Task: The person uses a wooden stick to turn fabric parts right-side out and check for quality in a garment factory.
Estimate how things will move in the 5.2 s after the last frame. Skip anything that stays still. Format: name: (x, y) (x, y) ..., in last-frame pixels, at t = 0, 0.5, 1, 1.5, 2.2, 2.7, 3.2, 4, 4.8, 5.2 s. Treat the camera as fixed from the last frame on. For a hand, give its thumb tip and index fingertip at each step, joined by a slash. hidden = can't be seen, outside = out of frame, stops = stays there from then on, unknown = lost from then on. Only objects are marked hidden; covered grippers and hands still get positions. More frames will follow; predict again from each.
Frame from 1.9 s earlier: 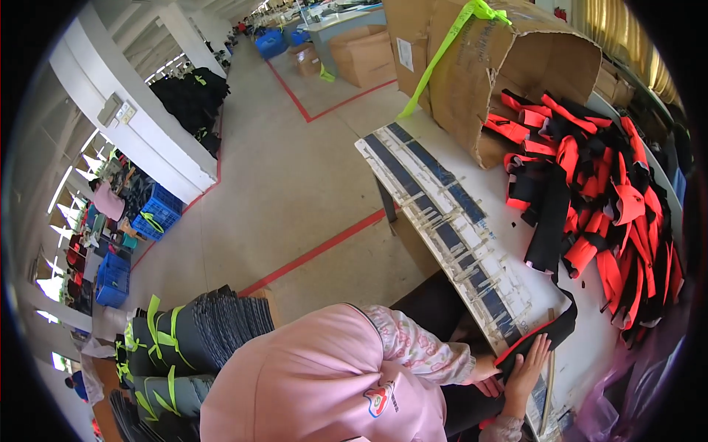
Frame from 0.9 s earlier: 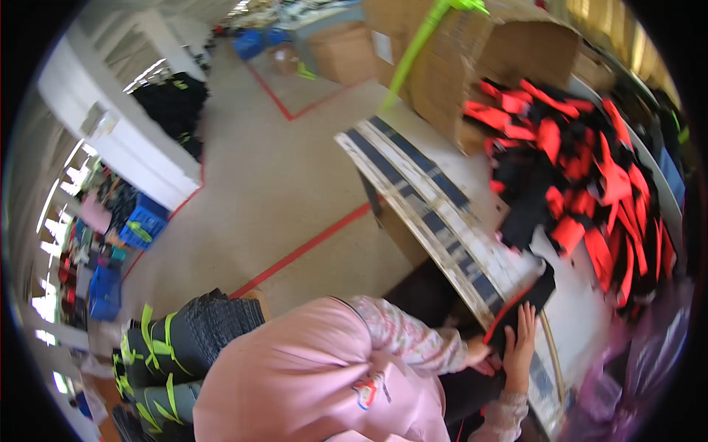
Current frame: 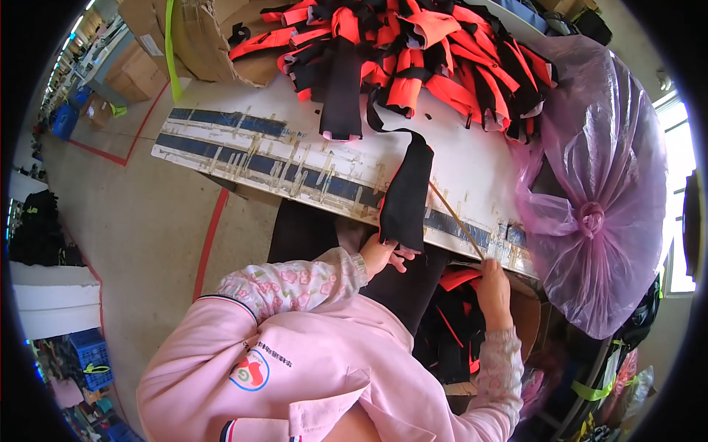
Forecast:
black and orange fabric pouch with strap: (406, 196) (405, 196) (406, 196) (402, 200) (400, 193) (403, 198) (397, 192) (414, 199) (425, 205) (384, 124)
wooden stick: (457, 219) (419, 297) (419, 248) (420, 247) (399, 248) (408, 253) (406, 253) (420, 254) (408, 258) (423, 231)
left hand: (401, 237)/(412, 241) (401, 238)/(411, 244) (400, 242)/(409, 247) (400, 246)/(410, 252) (402, 258)/(406, 253) (402, 248)/(408, 252) (400, 242)/(406, 248) (404, 243)/(413, 246) (407, 244)/(413, 250) (383, 176)/(392, 177)
right hand: (488, 273)/(487, 269) (436, 355)/(430, 360) (424, 287)/(421, 303) (433, 283)/(431, 299) (403, 261)/(395, 276) (412, 287)/(408, 301) (410, 297)/(400, 310) (415, 267)/(404, 277) (404, 263)/(393, 269) (444, 285)/(448, 284)

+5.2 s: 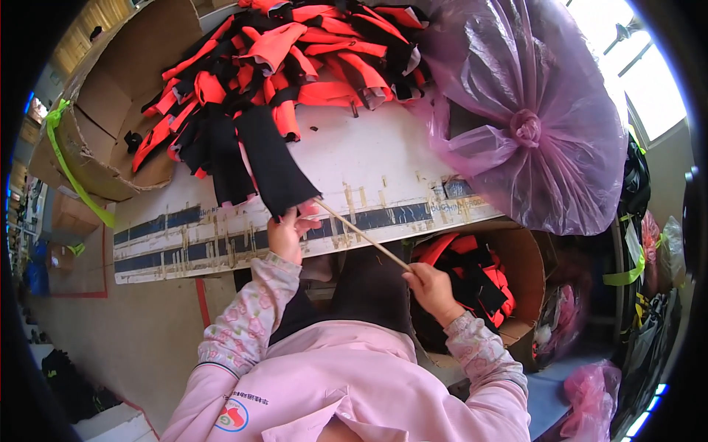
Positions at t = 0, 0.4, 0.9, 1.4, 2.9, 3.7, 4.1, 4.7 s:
black and orange fabric pouch with strap: (273, 162) (333, 196) (334, 194) (334, 195) (335, 194) (334, 208) (331, 207) (324, 207)
wooden stick: (363, 235) (419, 169) stops
left hand: (297, 208)/(307, 204) (339, 237)/(349, 238) (339, 240)/(351, 245) (339, 237)/(354, 243) (359, 243)/(365, 242) (354, 264)/(361, 259) (349, 259)/(353, 257) (342, 257)/(344, 248)
right hand: (407, 274)/(412, 271) (460, 166)/(460, 160) (467, 153)/(462, 131) (479, 142)/(476, 127) (358, 243)/(358, 238) (354, 279)/(356, 281) (340, 274)/(341, 275) (335, 264)/(336, 265)

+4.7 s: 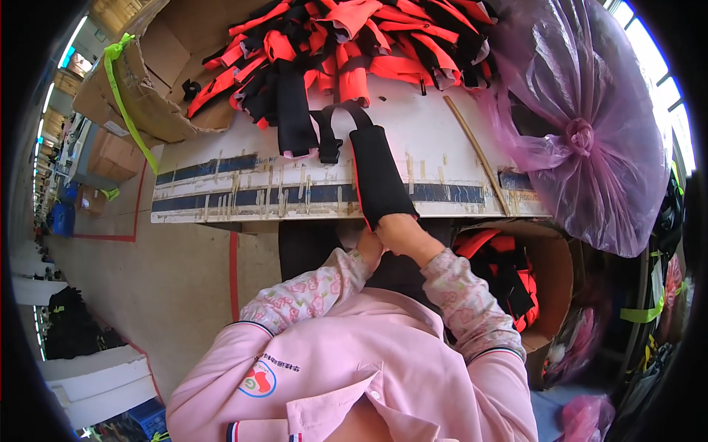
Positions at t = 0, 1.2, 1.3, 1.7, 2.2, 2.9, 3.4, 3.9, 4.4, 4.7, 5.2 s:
black and orange fabric pouch with strap: (381, 175) (387, 168) (404, 172) (373, 165) (344, 139) (340, 128) (341, 131) (396, 172) (363, 150) (349, 148) (373, 178)
wooden stick: (478, 154) (478, 154) (478, 154) (478, 154) (467, 137) (436, 206) (427, 216) (438, 233) (419, 220) (424, 203) (428, 234)
left hand: (389, 227)/(392, 219) (365, 225)/(384, 221) (357, 210)/(384, 212) (367, 150)/(370, 148) (325, 119)/(333, 117) (309, 111)/(318, 106) (311, 113)/(320, 109) (395, 169)/(397, 160) (353, 147)/(356, 138) (335, 141)/(337, 131) (369, 174)/(367, 160)
right hand: (383, 232)/(383, 233) (406, 211)/(399, 195) (432, 195)/(428, 184) (455, 203)/(453, 196) (499, 196)/(498, 192) (477, 258)/(470, 259) (470, 257)/(464, 258) (439, 239)/(435, 231) (446, 247)/(440, 243) (453, 251)/(448, 245) (433, 236)/(426, 235)

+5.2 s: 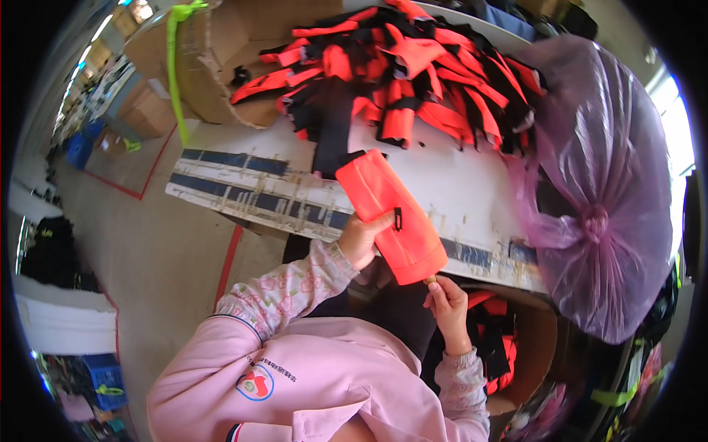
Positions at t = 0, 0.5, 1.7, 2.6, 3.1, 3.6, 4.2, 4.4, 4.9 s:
black and orange fabric pouch with strap: (393, 217) (482, 256) (478, 317) hidden hidden hidden hidden hidden hidden
black and orange fabric pouch with strap: (333, 134) (333, 134) (398, 218) (396, 218) (395, 216) (399, 213) (398, 224) stops
wooden stick: (430, 281) (413, 275) (466, 203) (466, 203) (466, 203) (466, 203) (459, 194) (466, 195) (431, 314)
left hand: (391, 213)/(392, 199) (459, 286)/(472, 271) (374, 259)/(380, 245) (379, 255)/(386, 259) (385, 253)/(395, 253) (389, 264)/(397, 257) (393, 259)/(405, 260) stops
right hand: (433, 284)/(427, 281) (428, 320)/(425, 320) (393, 271)/(399, 231) (401, 267)/(397, 237) (401, 265)/(397, 238) (372, 239)/(391, 209) (486, 239)/(487, 223) (495, 243)/(498, 235) (456, 368)/(450, 370)

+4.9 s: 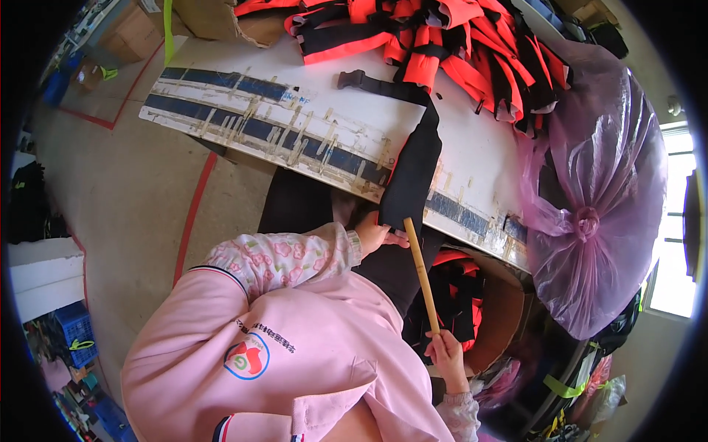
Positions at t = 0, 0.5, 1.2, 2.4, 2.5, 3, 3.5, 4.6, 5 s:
black and orange fabric pouch with strap: (412, 179) (410, 186) (405, 183) (412, 185) (409, 181) (386, 104) (425, 164) (407, 150) (411, 156)
wooden stick: (423, 278) (420, 286) (410, 243) (406, 239) (406, 237) (475, 203) (490, 202) stops
gray foam pad: hidden hidden hidden hidden hidden (559, 194) hidden (409, 266) (418, 260)
left hand: (397, 217)/(407, 222) (399, 221)/(409, 226) (398, 239)/(406, 240) (401, 225)/(402, 235) (398, 223)/(401, 233) (384, 147)/(394, 161) (408, 201)/(418, 211) (404, 194)/(413, 201) (404, 193)/(414, 194)
right hand: (437, 337)/(430, 337) (427, 342)/(420, 344) (408, 252)/(400, 260) (404, 242)/(393, 249) (403, 242)/(392, 250) (483, 260)/(489, 260) (553, 210)/(558, 198) (434, 267)/(422, 259) (436, 260)/(423, 260)

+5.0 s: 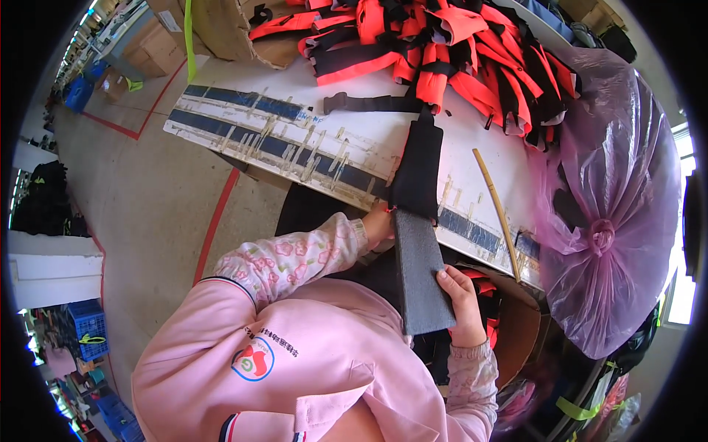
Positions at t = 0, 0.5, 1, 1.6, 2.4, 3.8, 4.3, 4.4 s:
black and orange fabric pouch with strap: (418, 170) (415, 169) (422, 180) (431, 197) (417, 190) (404, 181) stops
gray foam pad: (423, 273) (408, 235) hidden hidden hidden hidden hidden hidden
left hand: (412, 207)/(422, 208) (407, 208)/(424, 210) (413, 228)/(425, 219) (428, 250)/(434, 240) (410, 247)/(418, 243) (395, 240)/(394, 238) (382, 244)/(385, 243) (383, 242)/(387, 238)
right hand: (440, 273)/(428, 273) (434, 277)/(433, 246) (416, 235)/(416, 228) (408, 251)/(410, 251) (400, 243)/(402, 235) (387, 241)/(386, 237) (392, 240)/(396, 215) (390, 241)/(393, 214)

